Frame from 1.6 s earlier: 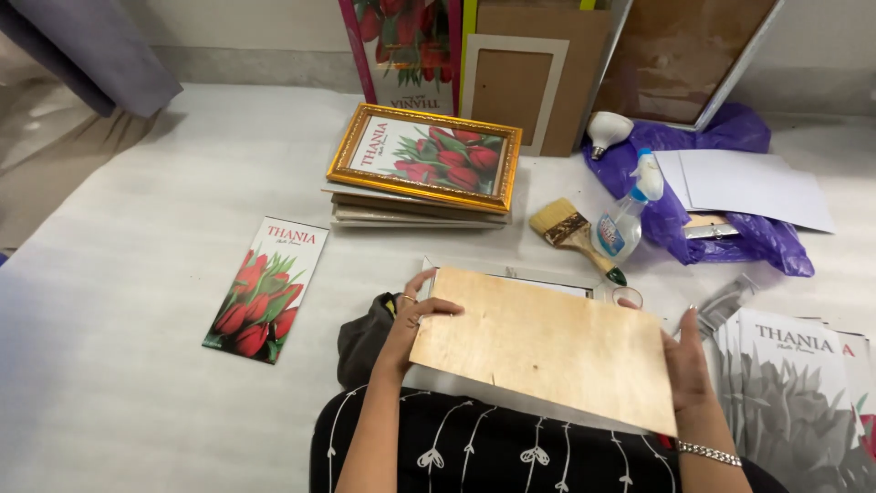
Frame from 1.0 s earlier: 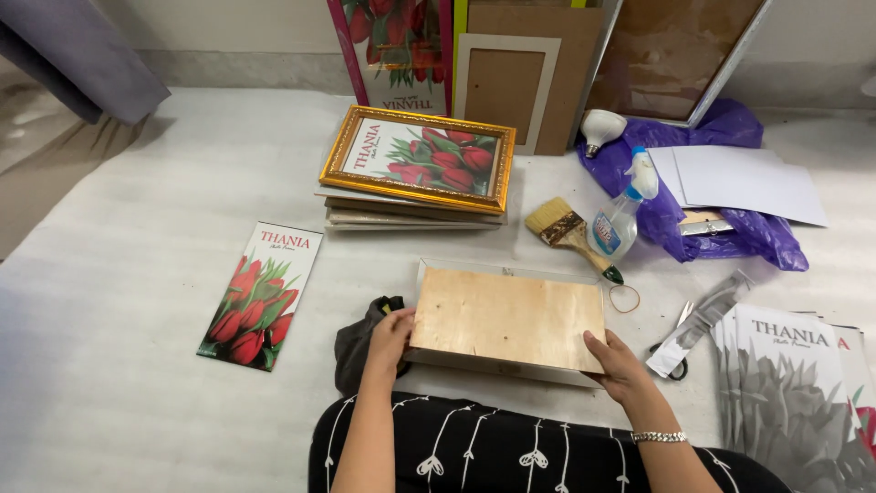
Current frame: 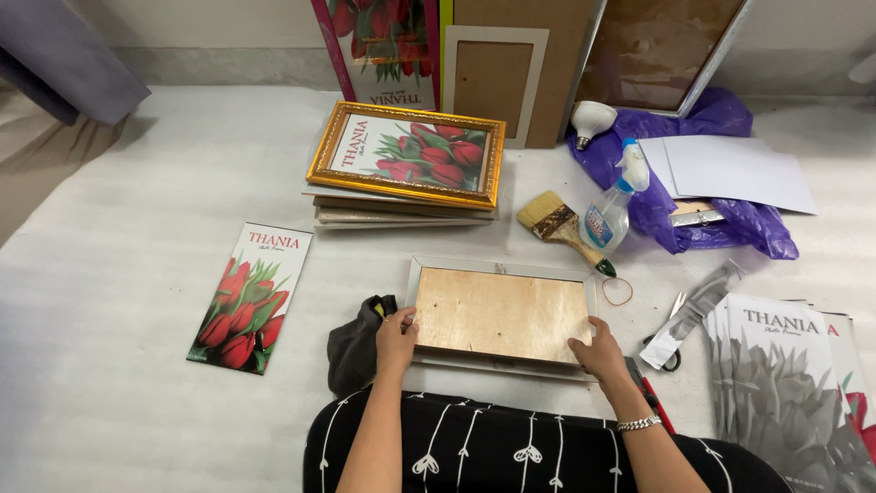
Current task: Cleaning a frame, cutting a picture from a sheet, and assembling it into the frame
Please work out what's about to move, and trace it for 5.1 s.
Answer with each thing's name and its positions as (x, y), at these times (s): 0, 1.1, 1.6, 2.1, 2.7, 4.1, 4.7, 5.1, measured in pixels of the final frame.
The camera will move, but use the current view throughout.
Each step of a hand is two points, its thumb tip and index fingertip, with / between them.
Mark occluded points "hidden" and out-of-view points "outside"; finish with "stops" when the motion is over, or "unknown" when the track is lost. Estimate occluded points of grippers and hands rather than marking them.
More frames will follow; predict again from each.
wide paintbrush: (561, 225) (561, 225) (561, 225) (561, 225) (561, 225) (581, 225) (600, 351) (571, 279)
left hand: (416, 329)/(416, 313) (442, 352)/(417, 308) (440, 344)/(417, 308) (448, 344)/(420, 305) (447, 341)/(420, 303) (430, 318)/(413, 306) stops
right hand: (568, 340)/(591, 321) (548, 363)/(589, 316) (556, 352)/(585, 315) (563, 349)/(583, 316) (578, 333)/(594, 336) (602, 219)/(610, 217) (600, 338)/(601, 326) (576, 278)/(574, 271)

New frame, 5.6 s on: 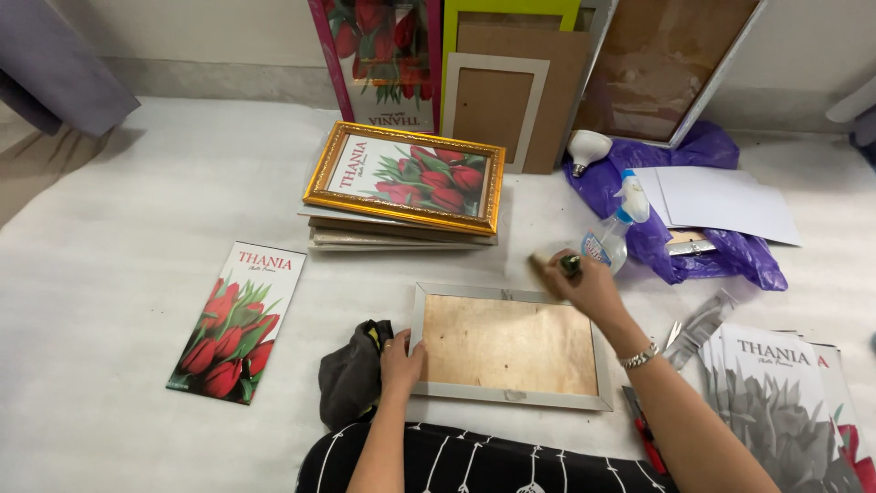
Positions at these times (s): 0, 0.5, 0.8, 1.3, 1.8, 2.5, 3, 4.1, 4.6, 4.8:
wide paintbrush: (553, 273) (510, 281) (461, 310) (449, 320) (486, 293) (443, 322) (625, 350) (649, 366) (608, 326) (597, 255)
left hand: (422, 344)/(412, 334) (403, 323)/(410, 335) (387, 320)/(412, 332) (381, 324)/(414, 336) (383, 321)/(411, 335) (376, 323)/(412, 337) (380, 323)/(412, 335) stops
right hand: (540, 275)/(555, 274) (498, 286)/(510, 281) (458, 300)/(461, 293) (440, 303)/(447, 299) (483, 281)/(493, 289) (454, 314)/(462, 312) (607, 327)/(627, 346) (643, 357)/(656, 366) (609, 307)/(621, 319) (595, 270)/(599, 258)

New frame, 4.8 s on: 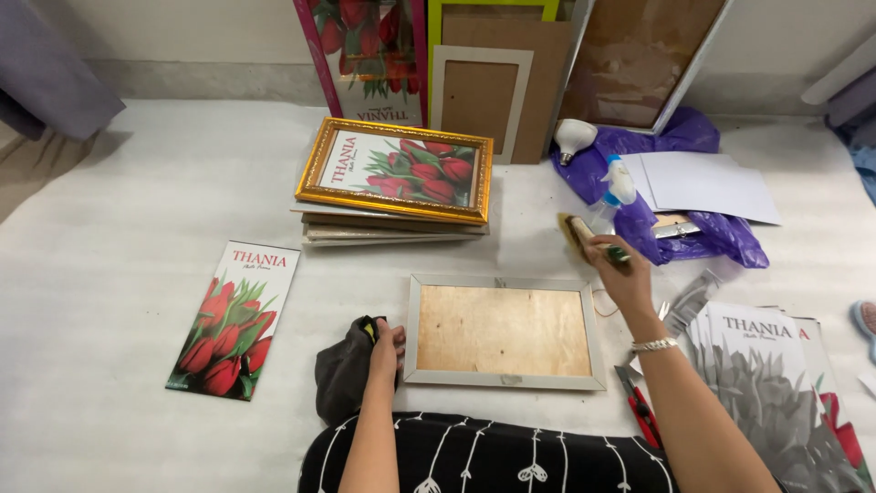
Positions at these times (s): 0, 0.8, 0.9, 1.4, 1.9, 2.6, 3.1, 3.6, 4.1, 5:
wide paintbrush: (586, 240) (529, 295) (510, 345) (476, 311) (444, 308) (451, 283) (627, 294) (419, 320) (549, 341) (472, 356)
left hand: (379, 318)/(402, 329) (381, 317)/(402, 328) (382, 317)/(403, 327) (382, 313)/(406, 324) (377, 312)/(408, 320) (371, 311)/(407, 321) (369, 312)/(404, 323) (335, 327)/(362, 315) stops
right hand: (583, 253)/(587, 241) (531, 290)/(538, 283) (505, 332)/(511, 324) (479, 294)/(484, 289) (440, 294)/(448, 289) (450, 273)/(462, 276) (626, 278)/(635, 289) (410, 313)/(420, 305) (550, 327)/(566, 331) (472, 346)/(478, 346)

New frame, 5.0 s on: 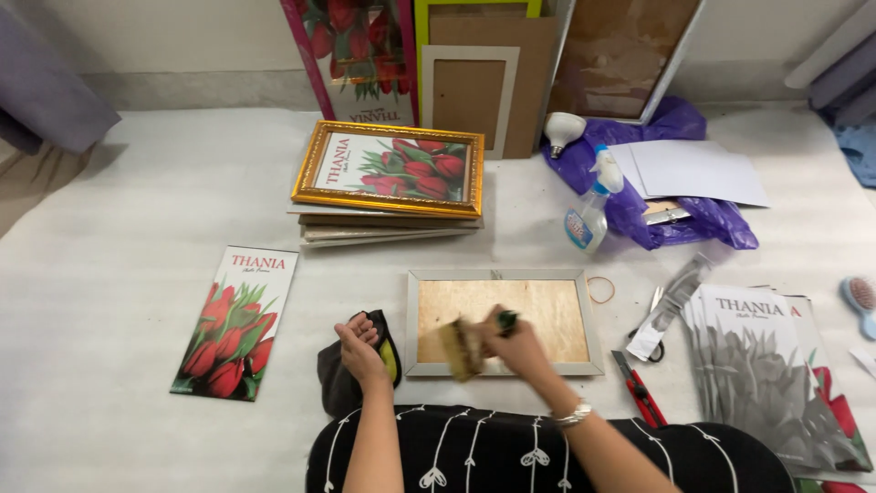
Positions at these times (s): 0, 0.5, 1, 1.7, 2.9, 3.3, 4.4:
gold picture frame with gray back: (501, 322) (501, 322) (501, 322) (507, 312) (518, 301) (506, 316) (500, 323)
wide paintbrush: (472, 342) (630, 286) (636, 300) (644, 297) (644, 297) (644, 297) (637, 300)
left hand: (334, 323)/(362, 314) (370, 315)/(378, 315) (393, 331)/(395, 326) (414, 328)/(395, 321) (417, 332)/(409, 318) (412, 343)/(404, 342) (401, 334)/(398, 329)
right hand: (472, 333)/(478, 334) (630, 317)/(620, 308) (640, 335)/(624, 327) (590, 325)/(608, 304) (603, 331)/(603, 310) (589, 338)/(599, 339) (634, 340)/(652, 337)

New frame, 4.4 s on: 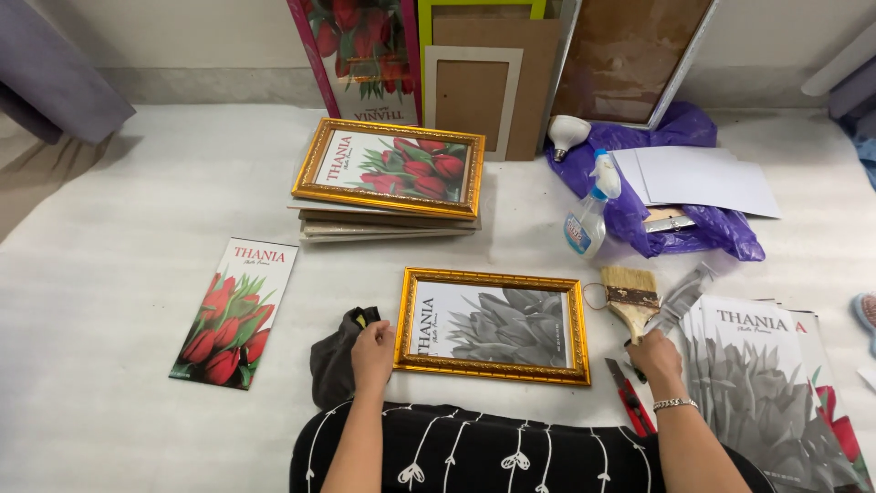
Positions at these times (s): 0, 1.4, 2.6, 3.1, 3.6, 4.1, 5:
wide paintbrush: (634, 305) (572, 340) (559, 348) (400, 308) (433, 310) (427, 256) (586, 267)
left hand: (391, 331)/(389, 326) (407, 344)/(399, 336) (405, 335)/(399, 336) (354, 315)/(364, 312) (355, 315)/(367, 313) (356, 317)/(367, 316) (379, 315)/(381, 317)
right hand: (631, 346)/(650, 344) (569, 335)/(581, 333) (559, 346)/(551, 324) (414, 311)/(420, 316) (442, 293)/(450, 291) (433, 264)/(433, 253) (584, 276)/(587, 263)

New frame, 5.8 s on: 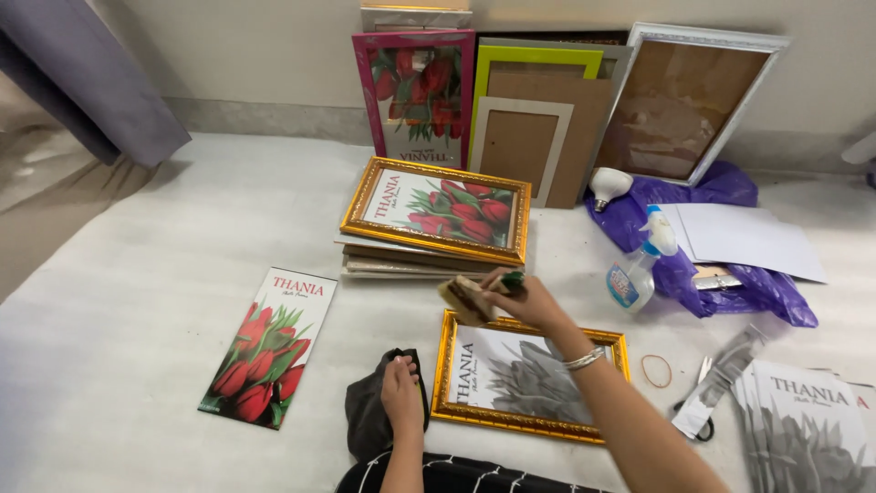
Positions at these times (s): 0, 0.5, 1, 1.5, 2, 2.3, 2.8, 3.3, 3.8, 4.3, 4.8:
wide paintbrush: (476, 296) (648, 332) (642, 366) (649, 438) (458, 410) (456, 393) (451, 340) (530, 321) (596, 346) (462, 355) (649, 382)
left hand: (398, 361)/(413, 360) (399, 365)/(412, 364) (401, 367)/(415, 368) (392, 369)/(411, 369) (371, 373)/(399, 367) (362, 375)/(394, 365) (364, 368)/(397, 360) stops
right hand: (487, 301)/(486, 294) (647, 319)/(663, 330) (648, 362)/(645, 356) (653, 433)/(652, 435) (459, 407)/(459, 407) (459, 373)/(468, 381) (445, 324)/(461, 332) (544, 314)/(550, 322) (593, 341)/(603, 324) (465, 346)/(465, 345) (639, 383)/(648, 372)

